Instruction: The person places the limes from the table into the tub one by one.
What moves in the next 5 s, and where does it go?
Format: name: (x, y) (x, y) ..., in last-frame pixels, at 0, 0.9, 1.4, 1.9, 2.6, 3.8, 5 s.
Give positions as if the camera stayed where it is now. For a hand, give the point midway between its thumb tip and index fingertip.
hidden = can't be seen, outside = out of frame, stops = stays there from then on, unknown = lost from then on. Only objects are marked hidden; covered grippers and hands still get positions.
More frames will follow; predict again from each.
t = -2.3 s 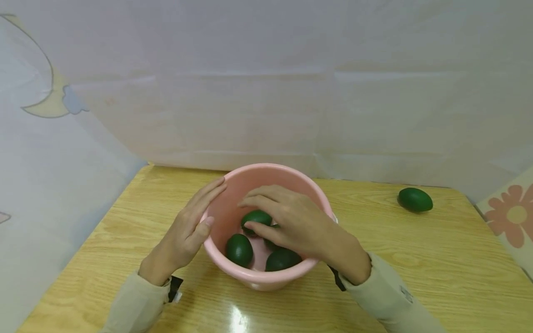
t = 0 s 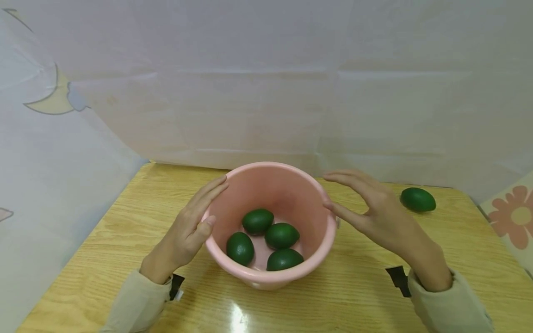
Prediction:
right hand: (331, 195) (354, 192) (360, 194) (368, 196) (378, 196) (395, 191) (411, 195)

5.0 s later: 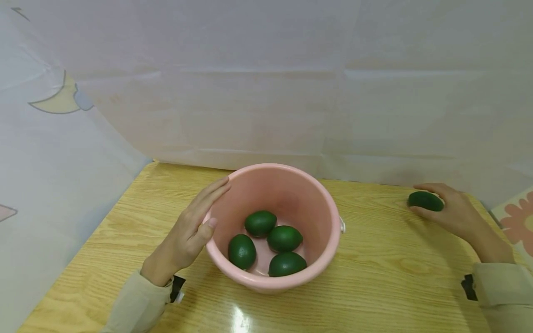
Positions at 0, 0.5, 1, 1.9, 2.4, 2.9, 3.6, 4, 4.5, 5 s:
green lime: (426, 202) (426, 202) (426, 202) (425, 205) (426, 208) (427, 208) (418, 208) (409, 208) (406, 210) (404, 213)
right hand: (419, 199) (423, 203) (426, 202) (427, 205) (426, 208) (424, 207) (416, 207) (407, 207) (403, 207) (397, 207)

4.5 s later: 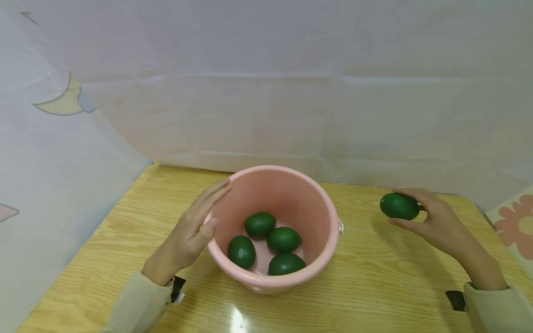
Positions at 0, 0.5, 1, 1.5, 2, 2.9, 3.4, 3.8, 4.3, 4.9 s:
green lime: (400, 206) (396, 205) (393, 205) (384, 201) (367, 194) (336, 194) (311, 201) (294, 206) (278, 215) (270, 221)
right hand: (399, 208) (394, 208) (391, 209) (383, 208) (367, 199) (335, 201) (311, 208) (292, 215) (275, 222) (268, 228)

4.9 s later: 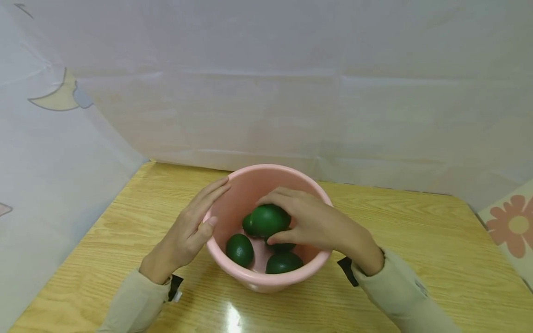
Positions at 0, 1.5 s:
green lime: (270, 220) (270, 245)

